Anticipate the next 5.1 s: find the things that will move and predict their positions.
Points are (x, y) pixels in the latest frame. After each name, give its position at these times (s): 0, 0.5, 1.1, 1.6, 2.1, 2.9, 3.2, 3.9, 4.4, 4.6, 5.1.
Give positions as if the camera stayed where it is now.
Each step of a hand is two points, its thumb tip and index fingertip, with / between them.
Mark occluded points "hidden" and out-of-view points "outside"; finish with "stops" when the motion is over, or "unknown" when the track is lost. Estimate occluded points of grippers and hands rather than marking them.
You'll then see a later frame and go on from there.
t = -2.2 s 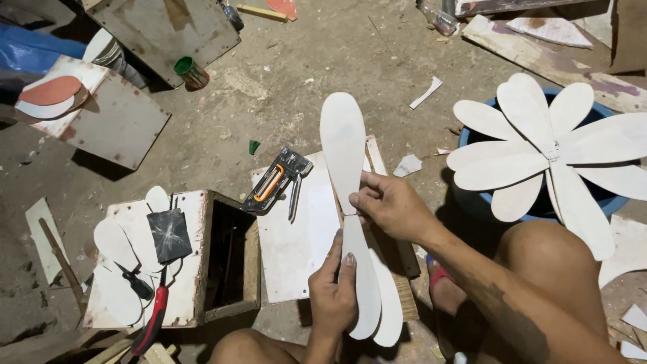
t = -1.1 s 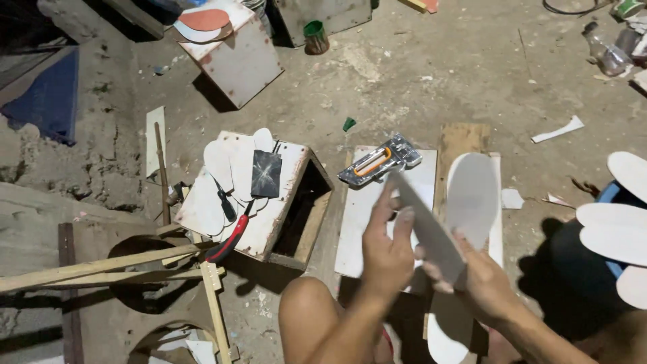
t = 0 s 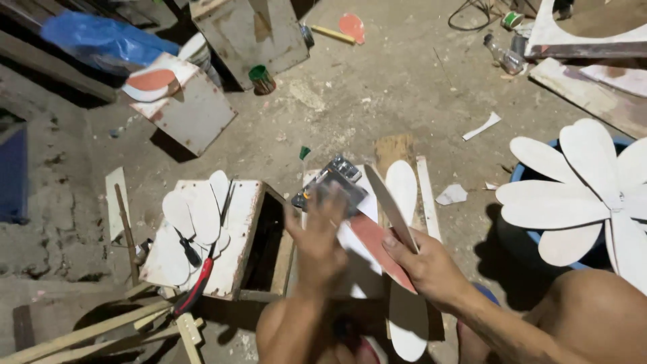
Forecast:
black sandpaper square: (337, 192) (336, 225) (317, 251) (299, 276) (351, 281) (355, 279) (361, 269) (343, 277) (333, 266) (318, 257) (360, 276)
white wooden petal: (390, 207) (371, 218) (371, 242) (353, 260) (359, 263) (364, 249) (374, 247) (363, 238) (367, 248) (363, 253) (365, 244)
white wooden petal with red back: (382, 253) (379, 279) (348, 284) (357, 292) (390, 296) (386, 285) (386, 274) (380, 277) (408, 327) (403, 324) (410, 329)
left hand: (351, 252)/(362, 212) (352, 288)/(346, 238) (217, 258)/(214, 214) (307, 283)/(302, 252) (358, 299)/(359, 308) (367, 301)/(365, 319) (365, 295)/(368, 291) (358, 307)/(351, 271) (334, 286)/(337, 260) (326, 279)/(330, 258) (363, 294)/(366, 286)
right hand: (389, 240)/(388, 246) (371, 258)/(369, 266) (369, 280)/(373, 271) (390, 291)/(353, 275) (377, 282)/(361, 276) (378, 280)/(363, 271) (389, 283)/(368, 267) (377, 285)/(362, 269) (389, 289)/(362, 277) (397, 297)/(366, 283) (383, 284)/(362, 271)

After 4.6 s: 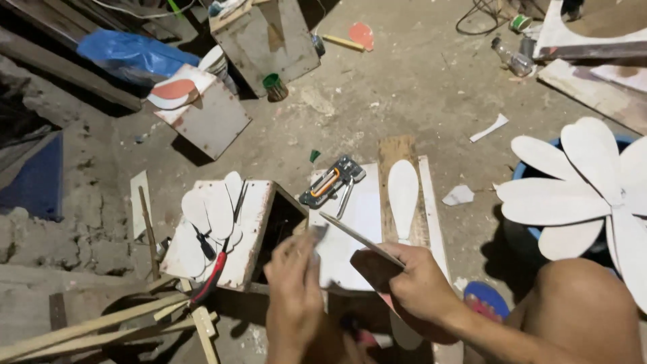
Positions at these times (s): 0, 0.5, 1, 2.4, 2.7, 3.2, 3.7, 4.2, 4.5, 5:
black sandpaper square: (316, 237) (353, 251) (315, 247) (328, 225) (244, 204) (224, 226) stops
white wooden petal: (362, 240) (364, 231) (376, 211) (380, 211) (416, 186) (418, 188) (447, 182) (365, 210) (327, 223) (424, 178)
white wooden petal with red back: (398, 305) (405, 310) (400, 291) (409, 293) (409, 257) (376, 244) (360, 258) (357, 259) (339, 252) (365, 260)
left hand: (327, 261)/(330, 243) (359, 273)/(362, 266) (317, 277)/(312, 248) (342, 289)/(344, 239) (238, 236)/(235, 216) (376, 249)/(349, 213) (353, 252)/(356, 250) (340, 245)/(348, 243) (331, 239)/(333, 241) (361, 241)/(356, 225)
right hand: (394, 281)/(364, 267) (381, 268)/(362, 257) (372, 249)/(370, 249) (379, 265)/(373, 269) (397, 219)/(392, 220) (391, 220)/(378, 217) (435, 185)/(391, 189) (375, 232)/(377, 278) (365, 248)/(365, 280) (413, 210)/(410, 217)

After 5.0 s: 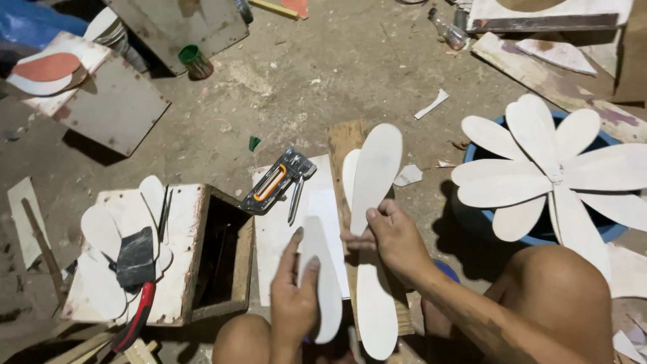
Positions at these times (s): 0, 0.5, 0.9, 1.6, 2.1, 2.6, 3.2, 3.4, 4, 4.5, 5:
white wooden petal: (375, 176) (366, 167) (366, 169) (356, 172) (365, 170) (356, 176) (439, 98) (441, 101) (450, 109) (406, 143) (360, 173)
white wooden petal with red back: (320, 280) (345, 292) (346, 293) (346, 296) (345, 295) (343, 297) (391, 231) (412, 237) (419, 234) (386, 267) (363, 262)
white wooden petal: (351, 182) (351, 182) (351, 182) (351, 182) (351, 182) (351, 182) (351, 182) (356, 190) (308, 209) (315, 204) (315, 204)
white wooden petal: (376, 306) (376, 306) (376, 306) (376, 306) (376, 306) (376, 306) (376, 306) (377, 314) (359, 304) (325, 277) (294, 253)
left hand: (313, 260)/(305, 238) (340, 272)/(335, 244) (343, 272)/(341, 240) (341, 273)/(336, 246) (342, 271)/(336, 243) (339, 272)/(329, 243) (351, 241)/(345, 224) (375, 233)/(363, 216) (328, 271)/(309, 254) (338, 288)/(313, 258) (382, 288)/(354, 259)
right hand: (367, 214)/(364, 222) (355, 218)/(359, 210) (351, 225)/(355, 224) (348, 228)/(348, 226) (351, 223)/(352, 228) (343, 232)/(344, 235) (403, 173)/(402, 177) (419, 174)/(422, 177) (429, 169)/(427, 174) (394, 197)/(397, 202) (361, 213)/(369, 218)

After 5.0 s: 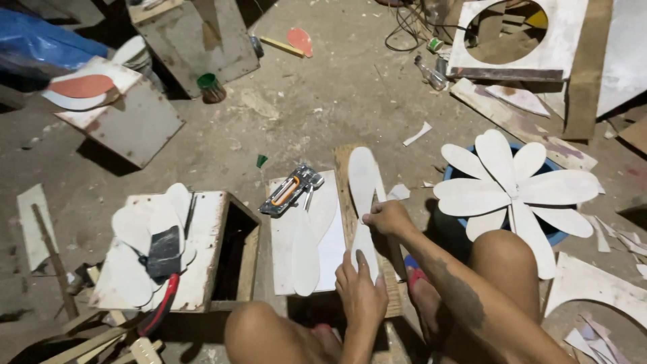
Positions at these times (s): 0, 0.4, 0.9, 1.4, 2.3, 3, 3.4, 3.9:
left hand: (380, 274)/(358, 250) (384, 273)/(359, 252) (383, 280)/(362, 258) (382, 296)/(359, 274) (378, 297)/(350, 275) (386, 295)/(350, 274) stops
right hand: (363, 215)/(369, 219) (369, 211)/(375, 214) (370, 212)/(382, 218) (350, 211)/(371, 190) (360, 208)/(371, 200) (363, 207)/(374, 209) (358, 215)/(372, 217) (358, 212)/(360, 212)

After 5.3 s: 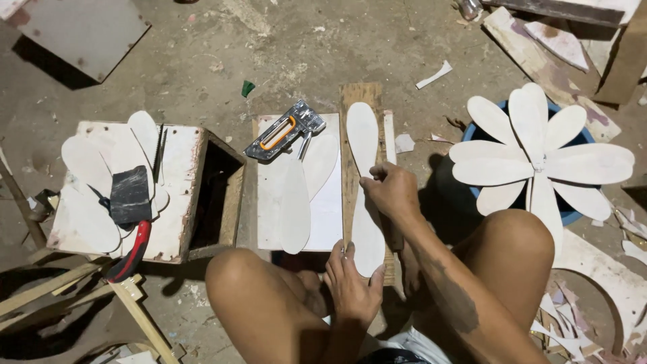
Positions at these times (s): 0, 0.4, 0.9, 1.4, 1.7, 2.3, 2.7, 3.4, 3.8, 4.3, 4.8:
white wooden petal with red back: (367, 233) (367, 232) (368, 233) (368, 234) (368, 233) (368, 233) (364, 246) (367, 240) (372, 234) stops

